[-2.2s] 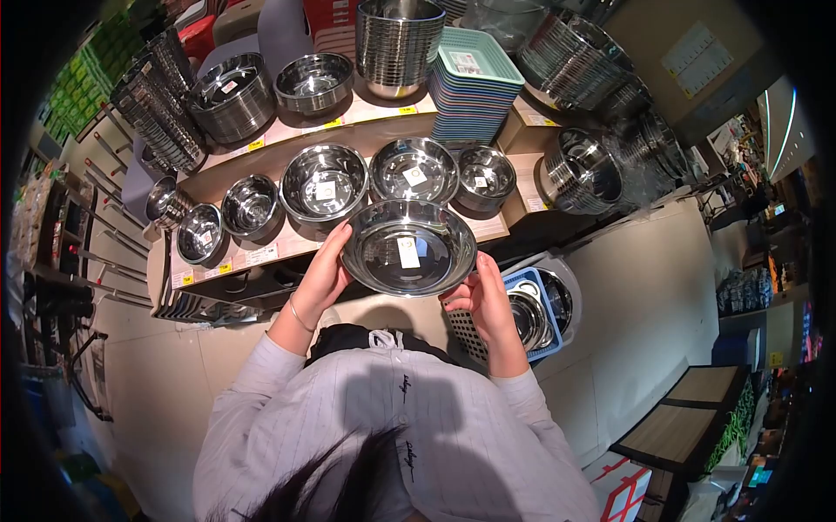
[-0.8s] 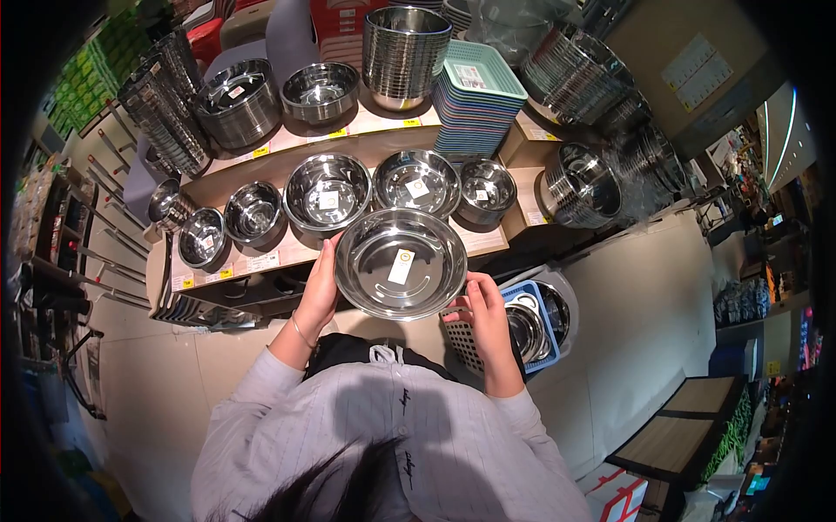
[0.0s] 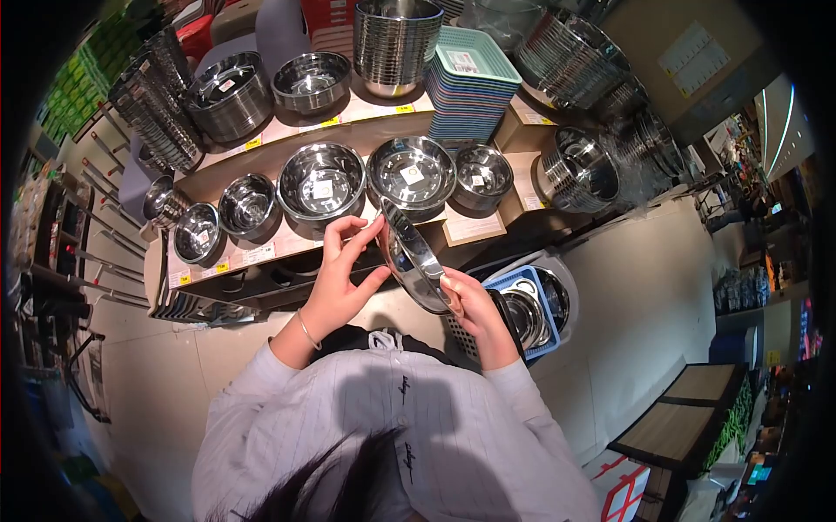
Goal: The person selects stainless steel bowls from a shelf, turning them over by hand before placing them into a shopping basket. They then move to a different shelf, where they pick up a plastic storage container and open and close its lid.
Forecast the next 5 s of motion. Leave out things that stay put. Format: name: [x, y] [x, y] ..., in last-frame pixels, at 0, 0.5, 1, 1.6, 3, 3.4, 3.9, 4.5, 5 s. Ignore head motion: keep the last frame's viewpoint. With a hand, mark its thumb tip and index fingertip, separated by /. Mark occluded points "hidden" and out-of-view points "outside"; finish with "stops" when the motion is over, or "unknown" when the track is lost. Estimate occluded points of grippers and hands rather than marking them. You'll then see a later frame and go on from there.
shallow stainless steel bowl: [414, 256] [433, 256] [414, 257] [394, 240] [403, 256] [392, 262] [414, 264] [507, 299] [543, 306]
left hand: [386, 270]/[378, 216] [404, 264]/[418, 229] [388, 244]/[375, 204] [374, 226]/[355, 184] [349, 226]/[360, 218] [349, 229]/[361, 226] [374, 248]/[378, 228] [507, 256]/[511, 262] [529, 282]/[535, 270]
right hand: [445, 275]/[429, 271] [434, 262]/[393, 275] [404, 296]/[380, 304] [426, 291]/[418, 276] [452, 278]/[437, 274] [424, 308]/[417, 302] [451, 315]/[448, 298] [543, 318]/[543, 309] [557, 337]/[563, 336]

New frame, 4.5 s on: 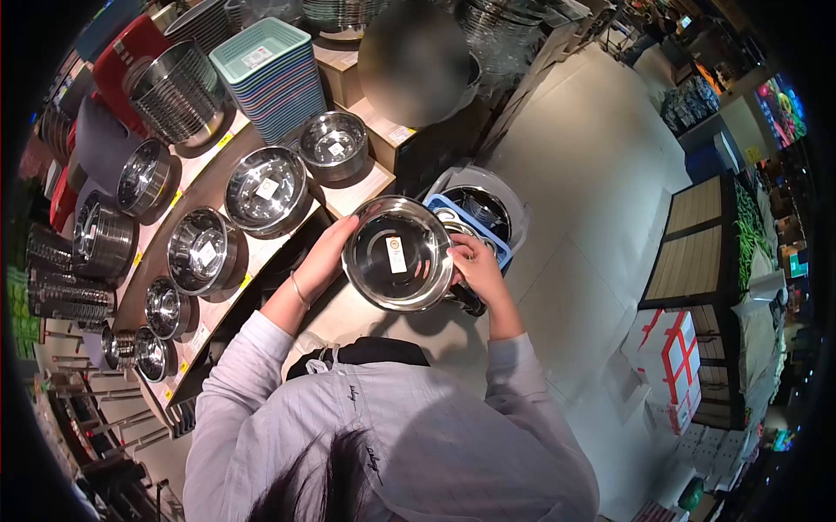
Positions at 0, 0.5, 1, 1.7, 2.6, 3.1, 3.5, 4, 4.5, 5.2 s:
shallow stainless steel bowl: [398, 253] [463, 229] [448, 257] [443, 267] stops
shallow stainless steel bowl: [89, 232] [89, 232] [89, 232] [89, 232] [89, 232] [81, 238] [81, 254] [144, 282] [137, 287] [145, 288]
left hand: [355, 218]/[373, 217] [429, 215]/[431, 200] [426, 248]/[418, 243] [346, 249]/[350, 244] [85, 275]/[76, 262] [79, 272]/[78, 266] [83, 304]/[77, 299] [128, 334]/[123, 326] [116, 332]/[119, 330] [129, 329]/[128, 327]
right hand: [449, 250]/[449, 238] [496, 251]/[502, 246] [474, 275]/[479, 272] [483, 255]/[489, 260] [212, 286]/[220, 280] [203, 300]/[209, 293] [137, 261]/[148, 259] [157, 274]/[170, 251] [140, 289]/[144, 247] [137, 287]/[143, 249]

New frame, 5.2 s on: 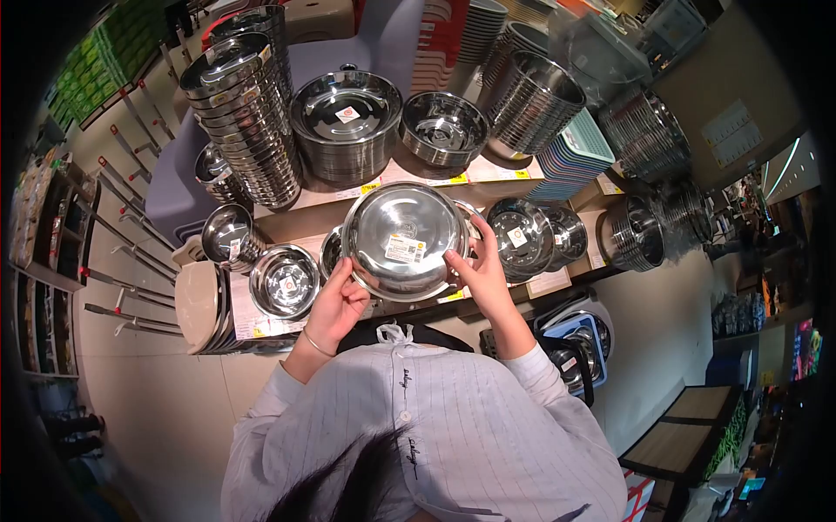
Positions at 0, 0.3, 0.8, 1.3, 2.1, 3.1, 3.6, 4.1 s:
shallow stainless steel bowl: [406, 241] [407, 241] [387, 243] [423, 254] [454, 257] [629, 332] [578, 358] [569, 362]
left hand: [344, 262]/[349, 261] [344, 263]/[352, 261] [341, 261]/[350, 253] [374, 280]/[382, 259] [389, 258]/[403, 255] [627, 327]/[627, 309] [573, 342]/[559, 334] [558, 351]/[543, 341]
right hand: [450, 252]/[469, 220] [453, 253]/[473, 218] [442, 278]/[438, 252] [462, 264]/[455, 264] [518, 268]/[508, 274] [641, 357]/[645, 347] [589, 377]/[594, 375] [584, 383]/[590, 381]

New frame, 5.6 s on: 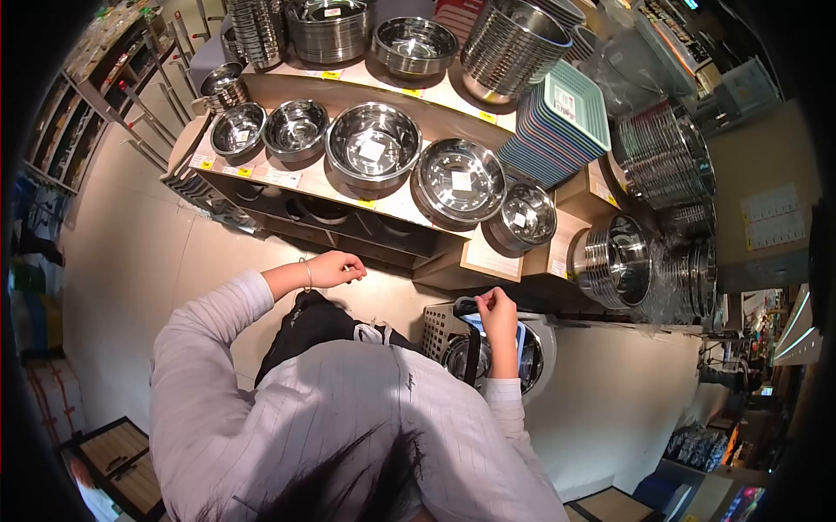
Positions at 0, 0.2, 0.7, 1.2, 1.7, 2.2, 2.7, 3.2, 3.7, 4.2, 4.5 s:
gray wheeled shopping basket with goods: [487, 350] [487, 350] [487, 350] [487, 350] [487, 350] [478, 349] [482, 356] [506, 358] [525, 360] stops
left hand: [360, 275]/[362, 276] [328, 222]/[332, 223] [276, 151]/[277, 137] [276, 153]/[275, 147] [272, 151]/[271, 146] [276, 153]/[277, 146] [349, 191]/[350, 188] [485, 258]/[489, 254] [506, 255]/[515, 245] [465, 230]/[471, 216] [447, 220]/[454, 213]
right hand: [479, 298]/[486, 302] [460, 280]/[466, 300] [386, 258]/[397, 270] [350, 237]/[359, 248] [336, 228]/[345, 237] [451, 317]/[484, 324] [471, 342]/[483, 346] [503, 344]/[509, 351] [537, 345]/[540, 352] [548, 343]/[552, 348] [549, 342]/[552, 349]

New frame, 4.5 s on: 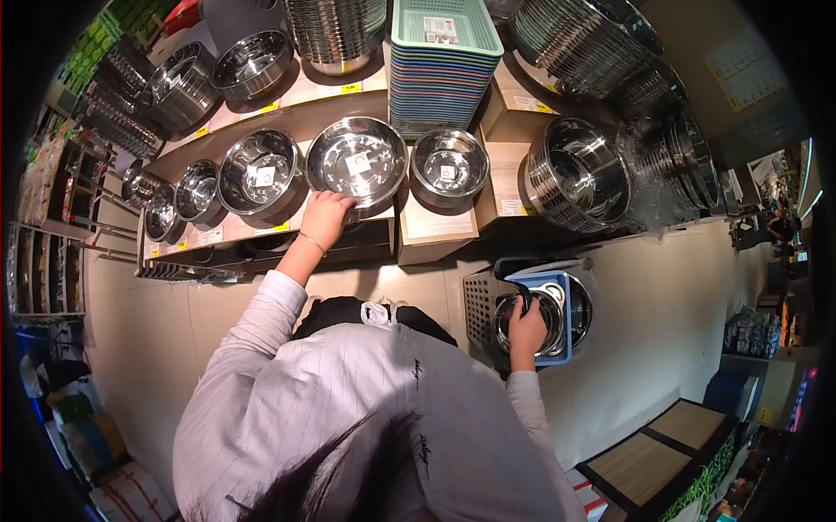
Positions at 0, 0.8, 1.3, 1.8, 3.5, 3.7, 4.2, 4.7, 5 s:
deep stainless steel mixing bowl: outside outside outside outside [466, 183] [467, 194] [479, 226] [505, 266] [498, 276]
gray wheeled shopping basket with goods: [530, 313] [524, 317] [527, 316] [531, 319] [537, 318] [536, 318] [549, 320] stops
left hand: [347, 213]/[353, 203] [344, 212]/[352, 204] [349, 211]/[351, 203] outside [364, 164]/[394, 179] [365, 178]/[395, 193] [399, 228]/[416, 228] [445, 306]/[464, 295] [437, 296]/[460, 290]
right hand: [521, 298]/[531, 302] [520, 298]/[530, 305] [519, 299]/[529, 306] [516, 301]/[527, 307] [515, 302]/[527, 310] [516, 302]/[527, 309] [518, 299]/[529, 284] [552, 295]/[531, 267] [567, 321]/[558, 281]

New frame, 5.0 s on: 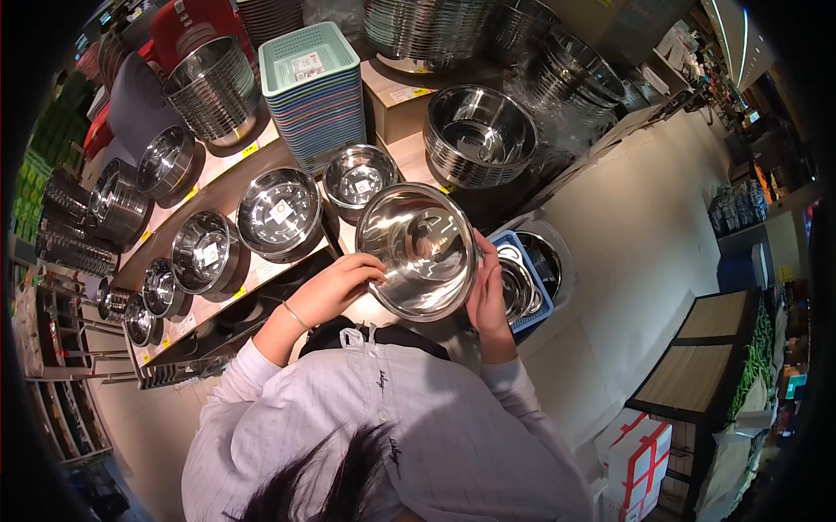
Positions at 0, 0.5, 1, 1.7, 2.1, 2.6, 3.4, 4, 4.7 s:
deep stainless steel mixing bowl: [417, 252] [415, 268] [527, 268] [490, 295] [489, 296] [489, 296] [502, 294] stops
gray wheeled shopping basket with goods: [516, 274] [516, 274] [516, 274] [516, 274] [516, 274] [516, 274] [516, 269] [519, 263] [555, 248]
left hand: [367, 292]/[383, 278] [375, 270]/[402, 263] [408, 272]/[420, 263] [388, 298]/[394, 292] [388, 304]/[393, 297] [389, 308]/[393, 301] [458, 296]/[473, 281] [483, 300]/[486, 295] [521, 275]/[518, 269]
right hand: [495, 264]/[473, 232] [459, 287]/[462, 284] [544, 295]/[552, 291] [518, 305]/[528, 298] [514, 307]/[526, 297] [519, 311]/[533, 308] [488, 311]/[494, 314] [486, 314]/[493, 316] [527, 291]/[531, 293]

